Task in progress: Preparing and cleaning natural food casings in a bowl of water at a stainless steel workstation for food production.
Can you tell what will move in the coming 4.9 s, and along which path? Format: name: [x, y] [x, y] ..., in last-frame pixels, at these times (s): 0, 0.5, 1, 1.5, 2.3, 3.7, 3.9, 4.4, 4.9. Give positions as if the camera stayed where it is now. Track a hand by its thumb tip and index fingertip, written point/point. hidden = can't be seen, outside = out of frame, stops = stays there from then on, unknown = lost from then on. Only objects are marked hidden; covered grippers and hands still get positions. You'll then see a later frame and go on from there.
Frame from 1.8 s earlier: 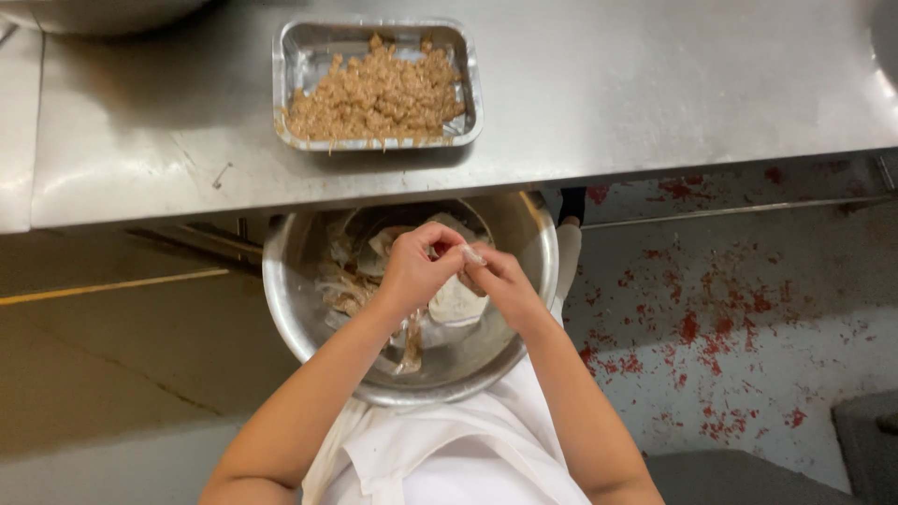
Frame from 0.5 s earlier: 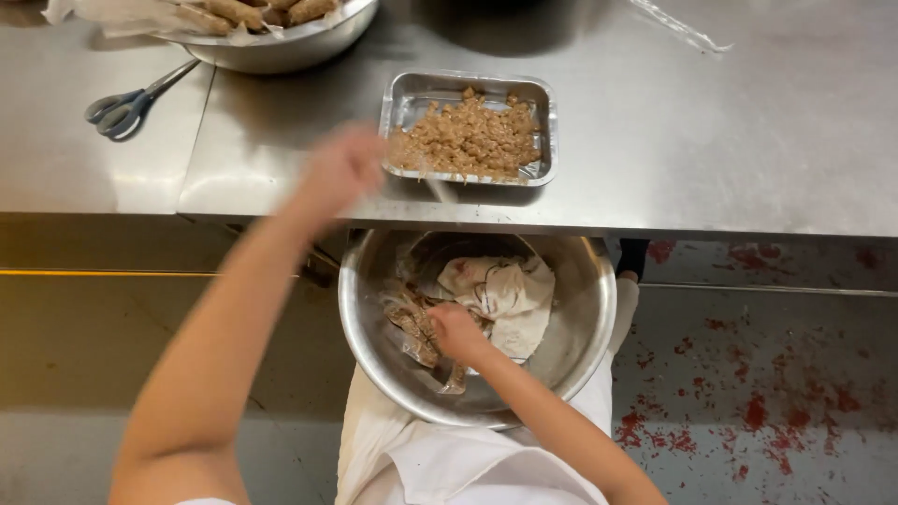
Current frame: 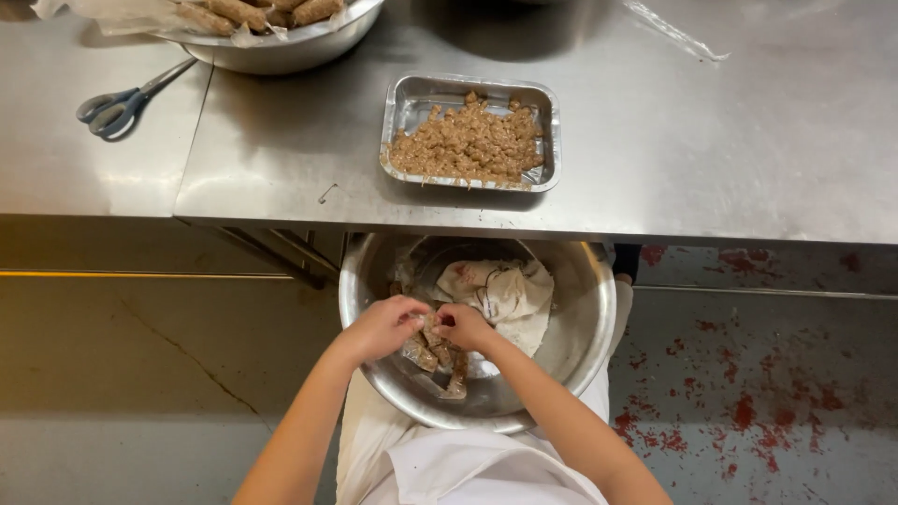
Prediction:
small sausage in clear casing: [432, 331] [465, 304] [477, 317] [480, 329] [604, 315] [468, 331] [475, 318] [498, 316] [527, 339]
left hand: [421, 322]/[426, 313] [461, 281]/[467, 272] [490, 273]/[500, 282] [444, 246]/[451, 256] [530, 245]/[520, 238] [336, 201]/[340, 177] [341, 231]/[340, 198] [454, 285]/[464, 279] [451, 290]/[452, 284]
right hand: [436, 330]/[437, 326] [455, 307]/[469, 280] [501, 287]/[478, 278] [482, 320]/[472, 325] [604, 313]/[590, 329] [487, 313]/[484, 309] [500, 300]/[494, 302] [526, 298]/[520, 301] [552, 325]/[546, 326]

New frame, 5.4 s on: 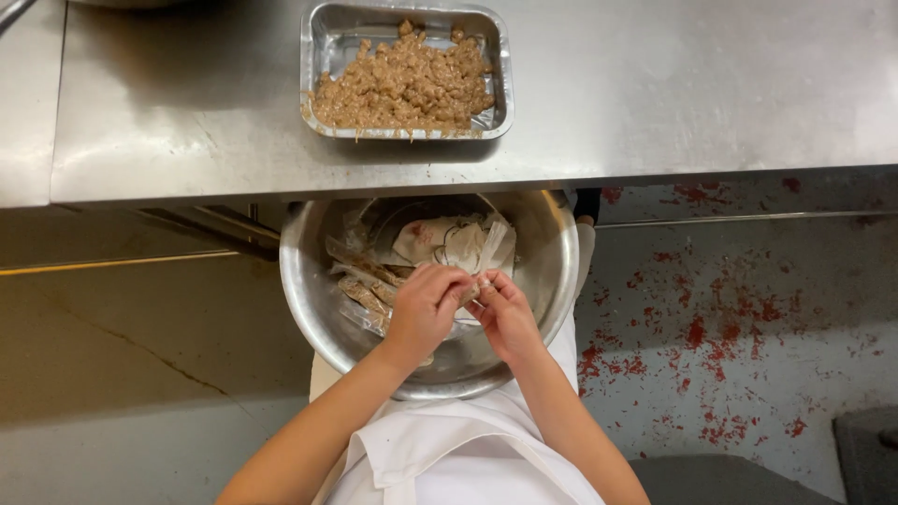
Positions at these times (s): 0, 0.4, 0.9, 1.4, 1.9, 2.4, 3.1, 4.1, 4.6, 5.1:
white cloth: [452, 247] [452, 247] [452, 247] [452, 247] [472, 268] [497, 271] [481, 248] stops
small sausage in clear casing: [467, 293] [467, 299] [470, 298] [470, 299] [512, 301] [552, 291] hidden hidden hidden hidden
small sausage in clear casing: hidden hidden hidden hidden hidden hidden [375, 281] [458, 261] [449, 317] [466, 286]
left hand: [466, 283]/[472, 283] [266, 130]/[268, 121] [463, 295]/[464, 294] [467, 296]/[467, 294] [474, 266]/[481, 257] [532, 246]/[533, 242] [327, 152]/[315, 103] [473, 266]/[474, 265] [393, 227]/[397, 218] [459, 297]/[452, 293]
right hand: [482, 279]/[477, 280] [487, 284]/[482, 283] [476, 295]/[474, 286] [476, 299]/[471, 293] [521, 278]/[509, 276] [548, 274]/[539, 267] [372, 278]/[376, 272] [493, 249]/[484, 205] [448, 292]/[438, 303] [466, 295]/[467, 305]

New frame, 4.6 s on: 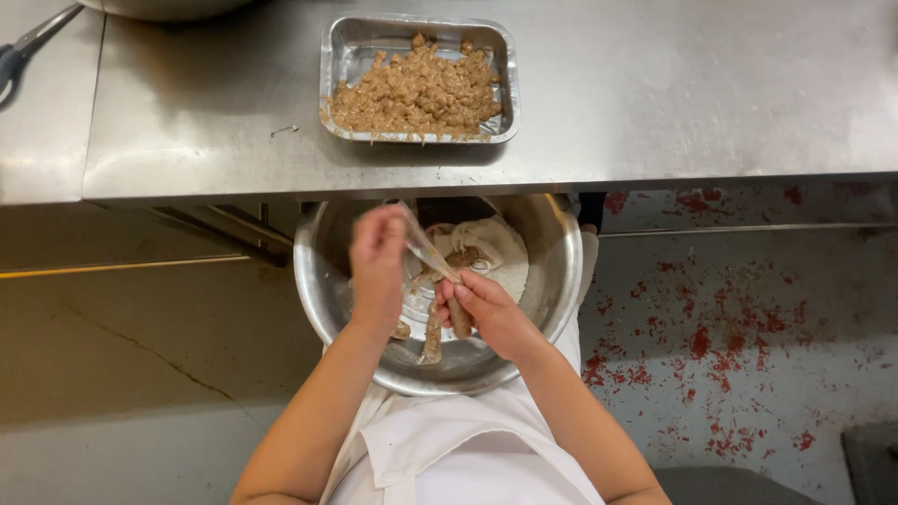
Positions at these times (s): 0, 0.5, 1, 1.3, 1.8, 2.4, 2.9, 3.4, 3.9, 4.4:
small bent metal pin: [285, 130] [285, 130] [285, 130] [285, 130] [285, 130] [285, 170] [280, 168] stops
small sausage in clear casing: [457, 309] [473, 281] [572, 275] [485, 274] [408, 315] [442, 262] [454, 267] [472, 278] [480, 289] [480, 296]
left hand: [405, 220]/[409, 213] [467, 291]/[460, 287] [413, 154]/[412, 113] [477, 270]/[490, 285] [434, 259]/[440, 266] [286, 194]/[284, 176] [432, 261]/[441, 266] [458, 283]/[470, 275] [476, 285]/[474, 288] [473, 290]/[477, 284]
right hand: [456, 285]/[447, 295] [473, 290]/[474, 300] [567, 270]/[555, 288] [476, 263]/[471, 265] [428, 289]/[434, 289] [471, 250]/[463, 247] [458, 257]/[452, 258] [481, 279]/[477, 276] [483, 289]/[479, 286] [484, 291]/[496, 282]

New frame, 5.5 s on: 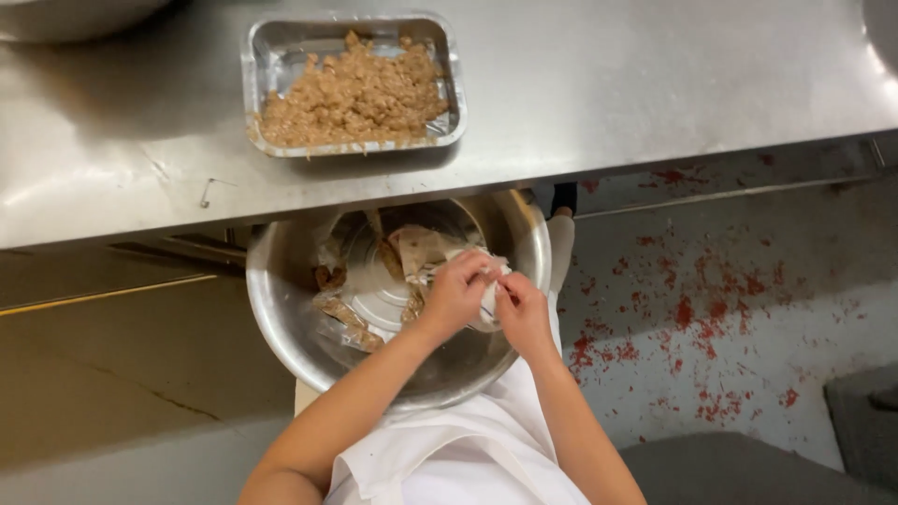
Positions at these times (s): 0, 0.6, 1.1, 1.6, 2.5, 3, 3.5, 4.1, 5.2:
white cloth: [456, 269] [440, 260] stops
small sausage in clear casing: [504, 295] [391, 284] hidden hidden hidden hidden hidden hidden hidden
small sausage in clear casing: hidden hidden [441, 301] [434, 329] [425, 333] [427, 295] [404, 314] [425, 292] [404, 299]
left hand: [499, 269]/[497, 279] [381, 300]/[394, 277] [393, 303]/[395, 295] [422, 254]/[431, 269] [383, 258]/[395, 282] [365, 253]/[335, 239] [400, 280]/[414, 311] [414, 296]/[413, 294] [413, 309]/[415, 289]
right hand: [500, 286]/[494, 284] [433, 287]/[434, 289] [439, 287]/[439, 274] [437, 299]/[428, 312] [421, 317]/[412, 331] [434, 302]/[421, 312] [410, 315]/[397, 313] [425, 297]/[430, 309] [422, 268]/[415, 272]

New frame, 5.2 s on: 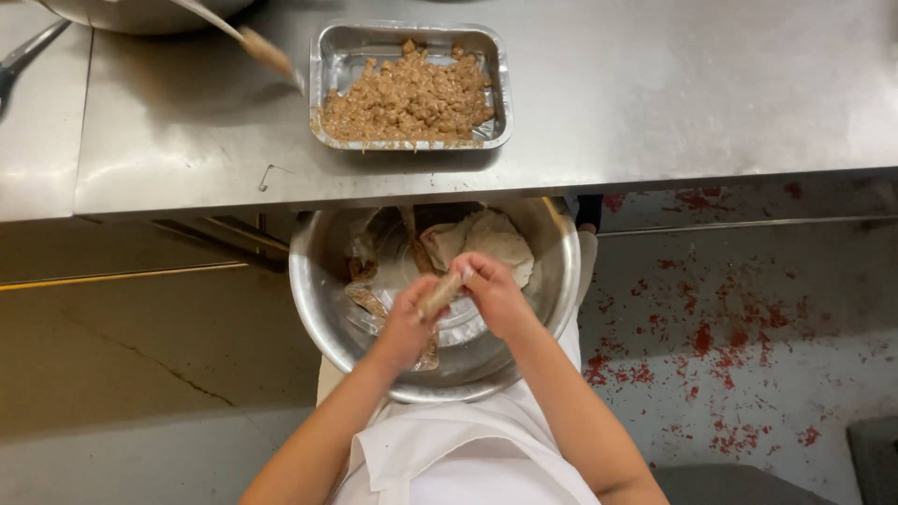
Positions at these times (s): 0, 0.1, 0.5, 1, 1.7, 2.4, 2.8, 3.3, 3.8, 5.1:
white cloth: [485, 241] [485, 241] [485, 241] [485, 241] [491, 255] [480, 268] [477, 252] stops
small sausage in clear casing: [439, 295] [438, 304] [454, 290] [468, 311] [528, 315] [520, 306] [345, 173] hidden hidden hidden
small sausage in clear casing: [267, 52] [267, 52] [267, 52] [267, 52] [267, 52] [267, 52] [267, 52] [253, 107] hidden hidden
small sausage in clear casing: [420, 252] [420, 252] [420, 252] [420, 252] [420, 252] [420, 252] [420, 252] [412, 256] [426, 253] [464, 291]
left hand: [448, 305]/[450, 285] [423, 270]/[434, 284] [450, 287]/[452, 284] [462, 314]/[465, 306] [482, 279]/[482, 277] [507, 279]/[493, 237] [336, 190]/[348, 187] [292, 129]/[289, 94] outside [446, 289]/[463, 268]
right hand: [458, 266]/[452, 270] [451, 283]/[448, 278] [459, 286]/[453, 282] [470, 313]/[471, 307] [540, 288]/[529, 289] [537, 290]/[527, 284] [453, 302]/[447, 282] [412, 261]/[415, 238] [431, 256]/[431, 265] [453, 285]/[447, 295]

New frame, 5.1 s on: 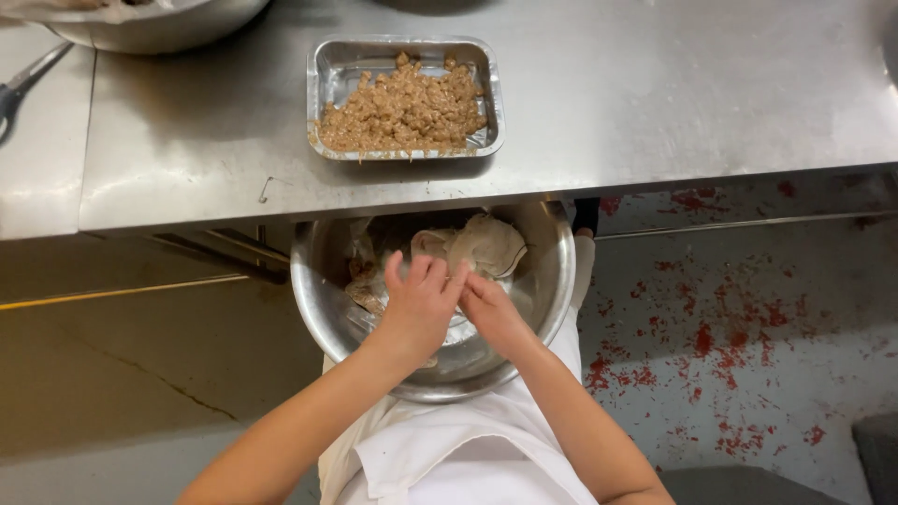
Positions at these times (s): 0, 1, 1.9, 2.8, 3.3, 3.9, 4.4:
white cloth: [477, 247] [477, 247] [477, 247] [477, 247] [487, 253] [513, 283] [477, 271]
small sausage in clear casing: [462, 290] [515, 285] [460, 293] [465, 314] [516, 312] [558, 295] [249, 21]
left hand: [445, 289]/[461, 268] [392, 174]/[404, 134] [445, 268]/[454, 282] [465, 315]/[465, 310] [474, 262]/[476, 246] [535, 250]/[533, 245] [265, 59]/outside
right hand: [452, 285]/[446, 295] [515, 283]/[505, 300] [470, 271]/[464, 271] [470, 316]/[468, 314] [526, 286]/[512, 284] [546, 282]/[538, 282] [386, 293]/[395, 282]

